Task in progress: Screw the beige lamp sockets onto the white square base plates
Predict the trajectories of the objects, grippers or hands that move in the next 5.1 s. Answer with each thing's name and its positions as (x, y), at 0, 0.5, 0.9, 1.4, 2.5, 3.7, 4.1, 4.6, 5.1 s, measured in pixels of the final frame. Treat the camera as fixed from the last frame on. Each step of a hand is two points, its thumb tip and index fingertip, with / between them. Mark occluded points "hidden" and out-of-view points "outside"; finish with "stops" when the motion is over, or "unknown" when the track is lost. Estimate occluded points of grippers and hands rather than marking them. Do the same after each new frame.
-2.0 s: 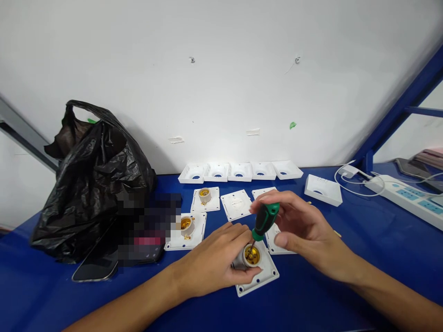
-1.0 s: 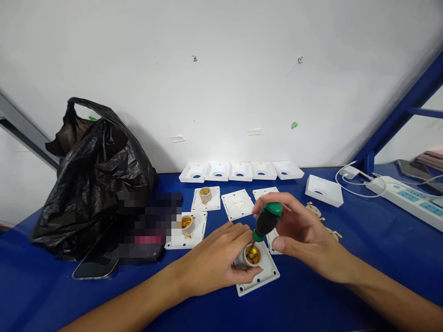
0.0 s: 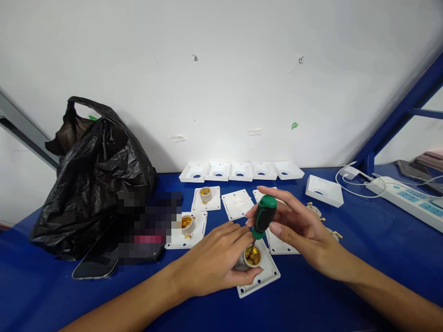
green and black screwdriver: (262, 218) (274, 207) (311, 160) (318, 169) (322, 167) (323, 168) (323, 167) (323, 179) (302, 194)
beige lamp socket with brass insert: (250, 257) (250, 254) (264, 244) (302, 251) (331, 260) stops
white square base plate: (257, 270) (257, 270) (257, 270) (257, 270) (257, 270) (257, 270) (257, 270) (265, 261) (249, 239)
left hand: (261, 271)/(255, 253) (260, 266)/(256, 249) (273, 260)/(273, 244) (312, 272)/(311, 252) (321, 273)/(323, 253) (331, 272)/(331, 261) (329, 272)/(328, 255) (279, 271)/(286, 264) (255, 236)/(255, 222)
right hand: (267, 231)/(257, 195) (280, 211)/(276, 176) (313, 157)/(314, 133) (320, 165)/(324, 147) (319, 165)/(324, 147) (320, 167)/(325, 148) (320, 167)/(324, 148) (318, 173)/(321, 155) (294, 196)/(300, 173)

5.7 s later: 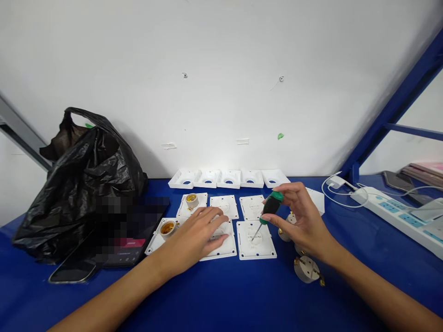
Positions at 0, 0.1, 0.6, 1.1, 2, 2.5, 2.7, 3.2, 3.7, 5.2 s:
green and black screwdriver: (269, 210) (269, 210) (274, 202) (274, 199) (274, 198) (274, 198) (276, 197) stops
white square base plate: (219, 240) (216, 238) (216, 238) (216, 238) (216, 238) (217, 210) (213, 202) stops
beige lamp socket with brass insert: (192, 201) (194, 201) (204, 202) (257, 283) (256, 288) (256, 288) (256, 288) (256, 288) (256, 288) (252, 240)
white square base plate: (192, 206) (192, 206) (210, 207) (255, 294) (254, 294) (254, 294) (254, 294) (254, 294) (254, 294) (254, 246)
white square base plate: (224, 207) (224, 207) (224, 207) (224, 207) (190, 204) (184, 204) stops
white square base plate: (255, 240) (255, 240) (255, 240) (255, 240) (255, 240) (255, 240) (255, 240) (230, 237) (235, 240) (209, 232)
left hand: (225, 230)/(227, 222) (214, 214)/(215, 207) (215, 209)/(215, 201) (270, 306)/(264, 264) (208, 218)/(209, 210) (229, 219)/(232, 206) (238, 217)/(252, 210) (223, 224)/(233, 207) (221, 235)/(229, 225) (257, 267)/(262, 231)
right hand: (262, 216)/(272, 194) (263, 216)/(272, 195) (267, 206)/(277, 188) (268, 201)/(277, 184) (268, 202)/(276, 185) (268, 202)/(277, 184) (269, 202)/(278, 184) (270, 202)/(279, 183) (270, 202)/(279, 183) (271, 201)/(282, 182)

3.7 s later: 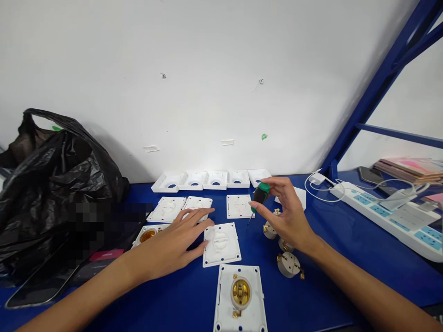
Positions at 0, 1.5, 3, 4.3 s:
green and black screwdriver: (259, 197) (261, 197) (252, 218) (243, 218)
beige lamp socket with brass insert: (240, 293) (237, 242) (238, 253) (239, 253)
white square base plate: (239, 299) (239, 248) (231, 255) (224, 263)
white square base plate: (221, 243) (193, 238) stops
left hand: (206, 240)/(215, 229) (242, 269)/(246, 232) (246, 288)/(242, 243) (245, 288)/(243, 243)
right hand: (252, 203)/(260, 184) (254, 202)/(263, 182) (244, 225)/(256, 199) (243, 229)/(240, 203)

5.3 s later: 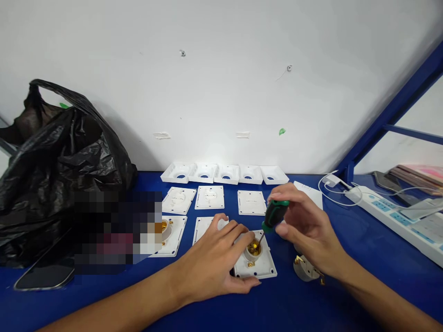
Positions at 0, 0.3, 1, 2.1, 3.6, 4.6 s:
green and black screwdriver: (273, 218) (265, 219) (275, 230) (278, 234) (268, 233) (262, 230)
beige lamp socket with brass insert: (253, 250) (254, 257) (253, 260) stops
left hand: (258, 284)/(256, 242) (259, 297)/(256, 248) (261, 304)/(254, 252) (260, 304)/(256, 255) (260, 306)/(256, 255) (260, 308)/(258, 256)
right hand: (277, 220)/(270, 200) (266, 214)/(259, 207) (287, 231)/(277, 205) (276, 243)/(286, 215) (265, 246)/(263, 214) (269, 236)/(258, 212)

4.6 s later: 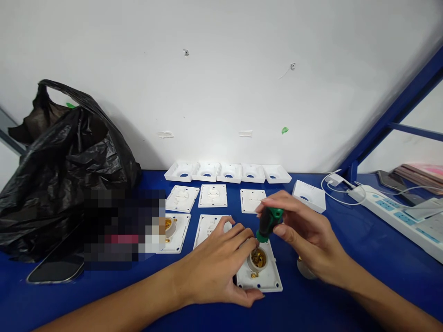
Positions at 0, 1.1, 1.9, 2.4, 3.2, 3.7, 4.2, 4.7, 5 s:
green and black screwdriver: (267, 226) (275, 225) (271, 224) (271, 223) (271, 222) (270, 224) (273, 221) (273, 219) (276, 218)
left hand: (264, 303)/(261, 253) (263, 304)/(261, 251) (263, 275)/(258, 253) stops
right hand: (273, 232)/(263, 208) (285, 226)/(279, 213) (284, 226)/(270, 207) (283, 226)/(268, 203) (278, 226)/(266, 200) (276, 235)/(266, 202) (269, 228)/(267, 200) (268, 226)/(266, 199) (269, 224)/(272, 196)

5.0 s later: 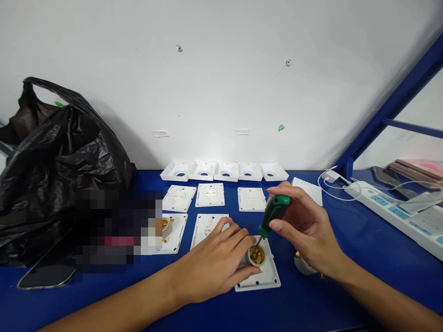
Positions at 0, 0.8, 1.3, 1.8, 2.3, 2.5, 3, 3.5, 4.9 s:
green and black screwdriver: (272, 216) (303, 176) (300, 178) (305, 175) (308, 173) (314, 169) (314, 170) (316, 169) (310, 174)
beige lamp socket with brass insert: (254, 257) (254, 241) (258, 213) (266, 214) (278, 201) (281, 201) (283, 205) (285, 206) (286, 211)
left hand: (263, 271)/(256, 252) (253, 244)/(254, 232) (263, 221)/(247, 206) (269, 223)/(257, 208) (278, 212)/(274, 198) (279, 211)/(277, 197) (275, 213)/(283, 205) (276, 213)/(287, 208) unknown
right hand: (265, 222)/(268, 195) (306, 165)/(306, 151) (305, 167)/(303, 155) (311, 163)/(309, 152) (316, 161)/(314, 152) (322, 158)/(322, 149) (324, 157)/(322, 148) (327, 156)/(326, 147) (319, 161)/(319, 150)

